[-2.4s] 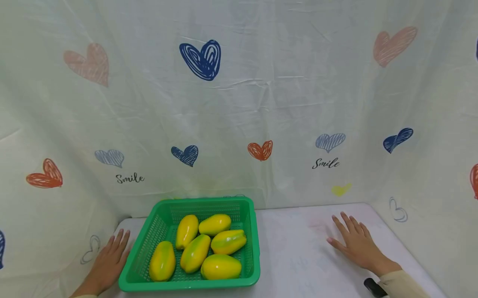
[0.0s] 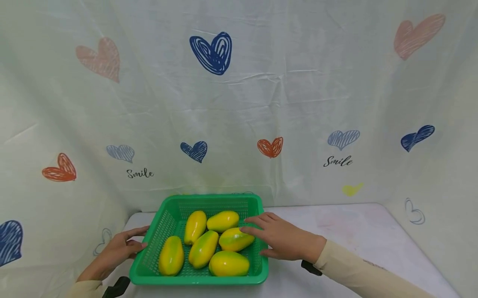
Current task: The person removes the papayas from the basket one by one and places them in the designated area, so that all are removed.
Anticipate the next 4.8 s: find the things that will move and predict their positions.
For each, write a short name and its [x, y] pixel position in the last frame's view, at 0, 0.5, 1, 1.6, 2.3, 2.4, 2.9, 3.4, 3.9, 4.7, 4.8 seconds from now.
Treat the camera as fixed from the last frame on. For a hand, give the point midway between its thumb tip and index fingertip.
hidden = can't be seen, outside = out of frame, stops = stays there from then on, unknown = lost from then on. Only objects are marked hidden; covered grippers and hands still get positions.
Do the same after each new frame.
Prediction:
yellow-green papaya: [229, 264] [229, 264] [229, 264] [228, 265] [228, 265] [228, 265] [229, 266] [230, 262] [237, 254] [266, 243] [273, 240]
right hand: [248, 246] [234, 257] [225, 267] [223, 273] [223, 275] [223, 274] [221, 272] [224, 269] [230, 257] [262, 247] [270, 245]

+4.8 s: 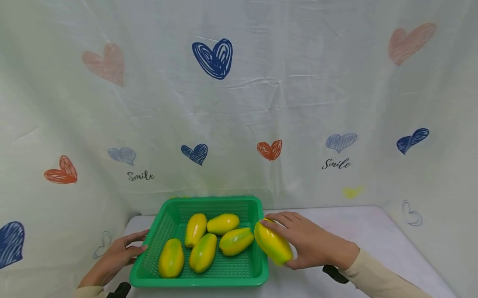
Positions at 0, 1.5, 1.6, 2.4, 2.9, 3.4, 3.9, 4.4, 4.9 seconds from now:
yellow-green papaya: [273, 242] [306, 234] [306, 233] [298, 230] [290, 230] stops
right hand: [270, 246] [306, 236] [305, 236] [299, 232] [290, 233] [287, 232] [290, 234] [292, 234] [293, 229]

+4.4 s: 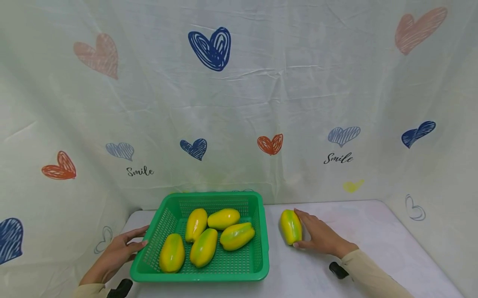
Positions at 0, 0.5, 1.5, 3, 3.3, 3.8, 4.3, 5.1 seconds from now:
yellow-green papaya: [238, 236] [238, 236] [238, 236] [238, 236] [238, 236] [235, 237] [231, 245] [233, 252]
right hand: [293, 229] [294, 224] [268, 224] [230, 234] [228, 235] [228, 236] [224, 246] [226, 258]

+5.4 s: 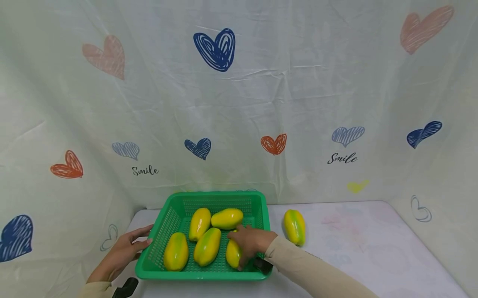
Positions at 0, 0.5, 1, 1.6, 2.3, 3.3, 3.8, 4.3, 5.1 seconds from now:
yellow-green papaya: [237, 252] [236, 242] [246, 234] [267, 231] [297, 230] [320, 237] stops
right hand: [229, 257] [229, 248] [239, 243] [262, 239] [293, 239] [316, 244] [318, 246] [320, 243] [318, 241]

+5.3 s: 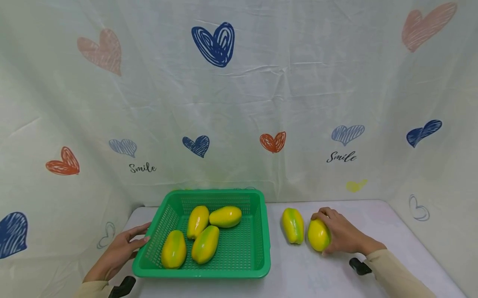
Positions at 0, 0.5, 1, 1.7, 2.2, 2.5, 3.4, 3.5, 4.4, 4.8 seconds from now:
yellow-green papaya: [319, 233] [320, 232] [320, 230] [318, 228] [319, 228] [319, 227] [324, 224] [323, 224] [317, 227] [318, 227]
right hand: [315, 239] [316, 238] [317, 236] [317, 232] [318, 232] [318, 233] [322, 229] [320, 229] [314, 229] [315, 225]

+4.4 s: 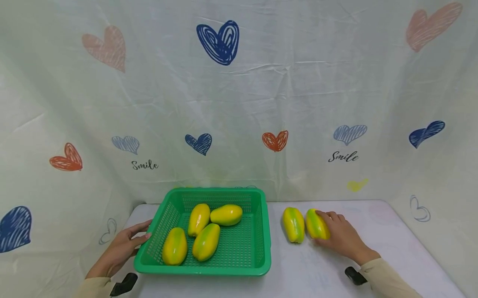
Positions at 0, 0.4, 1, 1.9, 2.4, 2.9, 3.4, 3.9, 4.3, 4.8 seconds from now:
right hand: [315, 228] [315, 224] [306, 216] [280, 215] [270, 215] [260, 217] [246, 217] [234, 216] [227, 216] [220, 219]

